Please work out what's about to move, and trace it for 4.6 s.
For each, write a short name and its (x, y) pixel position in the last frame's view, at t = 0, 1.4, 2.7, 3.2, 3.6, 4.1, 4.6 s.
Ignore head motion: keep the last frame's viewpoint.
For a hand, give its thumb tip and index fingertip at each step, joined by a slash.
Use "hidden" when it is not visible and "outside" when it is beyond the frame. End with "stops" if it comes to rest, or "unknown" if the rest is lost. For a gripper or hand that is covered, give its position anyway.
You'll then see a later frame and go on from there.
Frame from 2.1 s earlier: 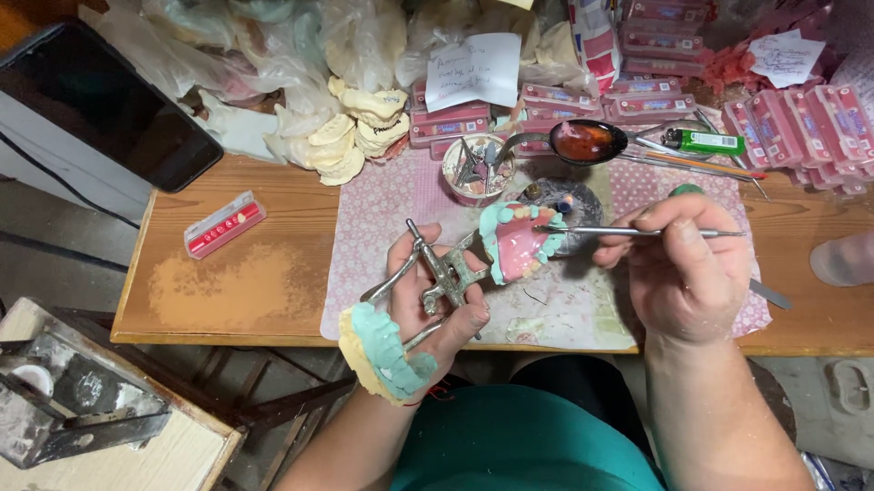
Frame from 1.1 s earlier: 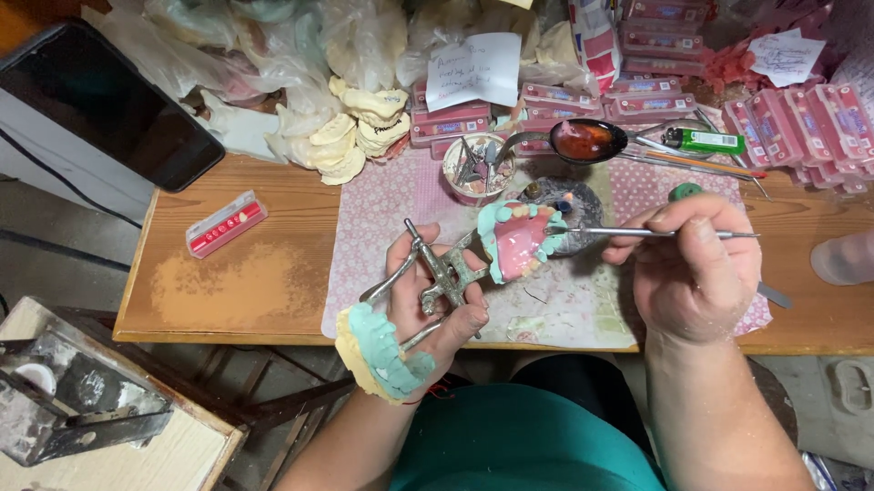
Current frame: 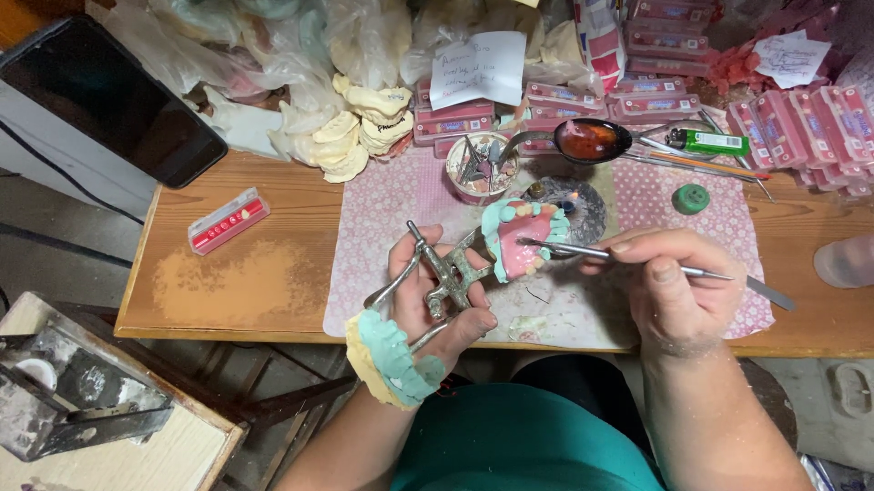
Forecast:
thin metal wax carving tool: (625, 259) (680, 213) (673, 212) (637, 256) (607, 260) (616, 270) (619, 271)
left hand: (491, 318)/(431, 234) (492, 321)/(427, 235) (489, 329)/(417, 251) (500, 336)/(426, 257) (496, 339)/(427, 258) stops
right hand: (654, 265)/(623, 253) (707, 195)/(681, 210) (691, 198)/(672, 207) (662, 267)/(626, 253) (629, 273)/(597, 254) (642, 276)/(606, 263) (646, 281)/(610, 267)

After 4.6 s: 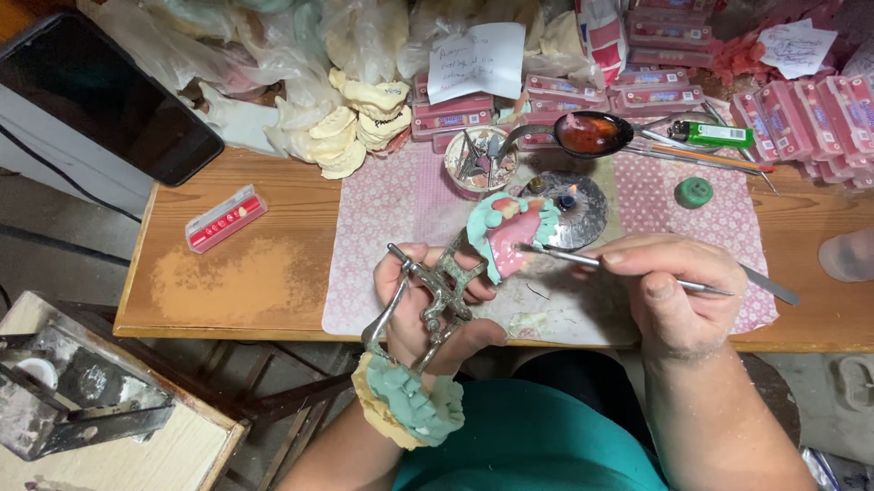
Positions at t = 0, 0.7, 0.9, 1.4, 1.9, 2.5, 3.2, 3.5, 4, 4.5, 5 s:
metal articulator with teal dental casts: (442, 297) (438, 292) (440, 292) (436, 290) (420, 281) (308, 319) outside outside (246, 426) (299, 381) (362, 377)
thin metal wax carving tool: (623, 270) (694, 196) (697, 198) (722, 205) (670, 240) (656, 282) stops
left hand: (495, 342)/(424, 257) (490, 340)/(420, 259) (492, 340)/(418, 255) (488, 338)/(414, 253) (460, 315)/(400, 241) (355, 374)/(293, 280) outside (232, 467)/outside (353, 375)/(200, 400) (225, 387)/(198, 295) (345, 373)/(359, 328)
right hand: (649, 279)/(613, 264) (709, 191)/(689, 188) (706, 194)/(692, 191) (734, 200)/(712, 197) (685, 243)/(684, 236) (563, 338)/(554, 300) outside/(170, 462) outside outside/(298, 451) outside/(369, 423) (396, 465)/(402, 388)

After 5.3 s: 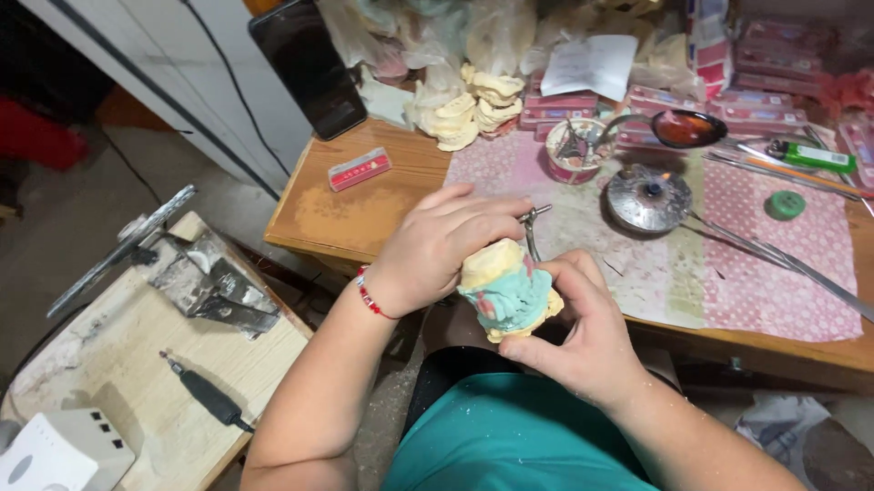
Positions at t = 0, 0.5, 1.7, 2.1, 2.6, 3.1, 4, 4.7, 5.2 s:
metal articulator with teal dental casts: (509, 277) (547, 271) (505, 300) (517, 293) (524, 274) (534, 246) (543, 241) (526, 245) (523, 235)
translucent plastic bottle with nozzle: outside outside outside outside outside outside (608, 270) outside outside
left hand: (502, 250)/(515, 234) (493, 250)/(536, 218) (510, 255)/(519, 245) (507, 246)/(524, 230) (537, 321)/(512, 229) (535, 287)/(521, 207) (554, 287)/(532, 206) (520, 304)/(506, 211) (525, 295)/(503, 200)
right hand: (500, 347)/(521, 275) (534, 332)/(560, 264) (502, 371)/(522, 306) (503, 350)/(533, 293) (510, 343)/(553, 270) outside (593, 305)/(611, 246) outside (834, 228)/(841, 224)

